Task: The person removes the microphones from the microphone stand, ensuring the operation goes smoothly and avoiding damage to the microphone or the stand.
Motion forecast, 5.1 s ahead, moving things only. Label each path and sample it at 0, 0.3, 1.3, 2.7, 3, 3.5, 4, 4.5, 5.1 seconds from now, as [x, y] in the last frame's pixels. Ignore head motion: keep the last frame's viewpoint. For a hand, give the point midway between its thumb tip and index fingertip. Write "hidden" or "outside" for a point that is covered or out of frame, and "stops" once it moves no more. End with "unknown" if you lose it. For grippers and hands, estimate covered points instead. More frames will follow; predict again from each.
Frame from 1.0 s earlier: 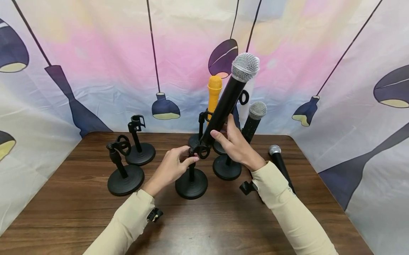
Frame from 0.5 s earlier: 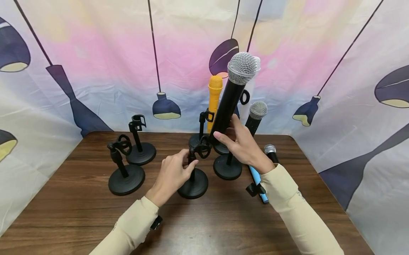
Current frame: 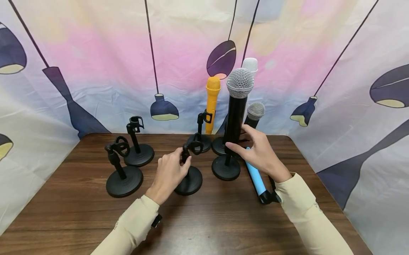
smooth black microphone with silver head: [235, 113] [249, 119] [271, 132] [270, 157] [268, 161] [266, 164] [265, 167] [263, 168] [262, 170]
black microphone stand with ring clip: [188, 169] [183, 164] [175, 151] [171, 142] [171, 141] [170, 139] stops
left hand: [183, 156] [178, 153] [169, 141] [165, 131] [164, 130] [163, 128] stops
right hand: [223, 136] [237, 140] [259, 151] [267, 169] [267, 172] [266, 175] [265, 178] stops

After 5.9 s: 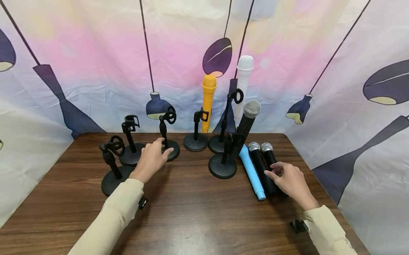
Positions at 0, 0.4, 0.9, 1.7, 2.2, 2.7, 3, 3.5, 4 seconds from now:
left hand: [163, 143] [175, 155] [183, 157] [185, 157] [187, 158] [186, 158] [186, 158] [185, 156] [184, 151]
right hand: [263, 170] [245, 169] [207, 159] [201, 115] [205, 109] [198, 108] [197, 109] [196, 113] [196, 116]

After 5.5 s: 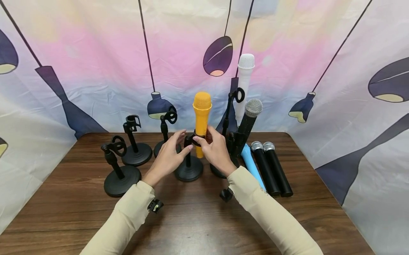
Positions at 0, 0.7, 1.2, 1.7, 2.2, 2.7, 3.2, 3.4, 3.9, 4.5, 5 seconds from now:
black microphone stand with U-shaped clip: [188, 158] [185, 165] stops
left hand: [184, 138] [187, 145] stops

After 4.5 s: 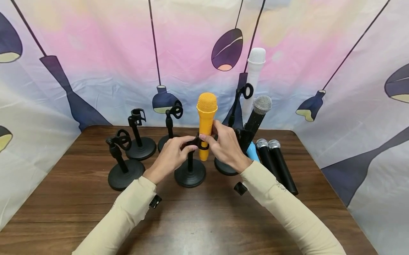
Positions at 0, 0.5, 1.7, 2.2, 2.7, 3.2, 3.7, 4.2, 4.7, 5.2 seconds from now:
yellow microphone: [206, 126] [207, 124] [207, 121] [207, 120] [207, 118] [208, 117] [208, 114] [209, 112] [209, 108] [211, 105]
right hand: [198, 131] [197, 132] [198, 131] [198, 131] [198, 130] [198, 132] [199, 131] [198, 130] [199, 124] [201, 118]

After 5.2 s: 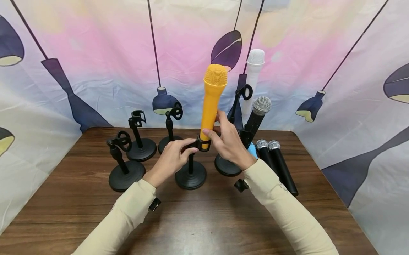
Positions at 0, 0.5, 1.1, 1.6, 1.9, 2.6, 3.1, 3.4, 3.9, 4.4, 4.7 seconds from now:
yellow microphone: [210, 106] [216, 94] [230, 94] [246, 103] [257, 106] [282, 114] [293, 123] [295, 132] [297, 146] [297, 161] [296, 167]
black microphone stand with U-shaped clip: [190, 164] [191, 164] [191, 164] [188, 164] [184, 163] [174, 164] [168, 164] [166, 163] [162, 162] stops
left hand: [193, 145] [192, 145] [192, 144] [188, 143] [183, 143] [170, 144] [165, 144] [162, 143] [157, 141] stops
right hand: [201, 119] [205, 107] [218, 108] [235, 117] [245, 119] [271, 125] [283, 134] [287, 140] [292, 150] [294, 163] [292, 168]

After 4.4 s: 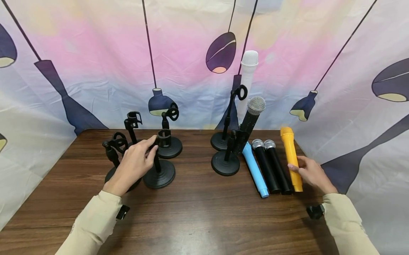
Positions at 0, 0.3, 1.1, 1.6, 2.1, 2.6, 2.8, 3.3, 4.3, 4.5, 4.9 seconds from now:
yellow microphone: [291, 159] [291, 165] [289, 168] stops
textured black microphone with mesh head: [248, 125] [248, 125] [248, 125] [248, 125] [248, 125] [248, 125] [248, 125] [248, 125] [231, 132] [227, 134] [222, 136]
short black microphone stand with clamp: [228, 153] [228, 153] [228, 153] [228, 153] [228, 153] [228, 153] [228, 153] [229, 153] [214, 160] [212, 162] [206, 165]
left hand: [151, 141] [151, 141] [151, 140] [143, 151] [157, 172] [179, 172] [183, 169] [188, 168] [193, 162] [195, 160] [200, 151]
right hand: [289, 161] [287, 166] [286, 168] [288, 156] [274, 140] [250, 131] [244, 129] [240, 126] [223, 134] [219, 136] [213, 139]

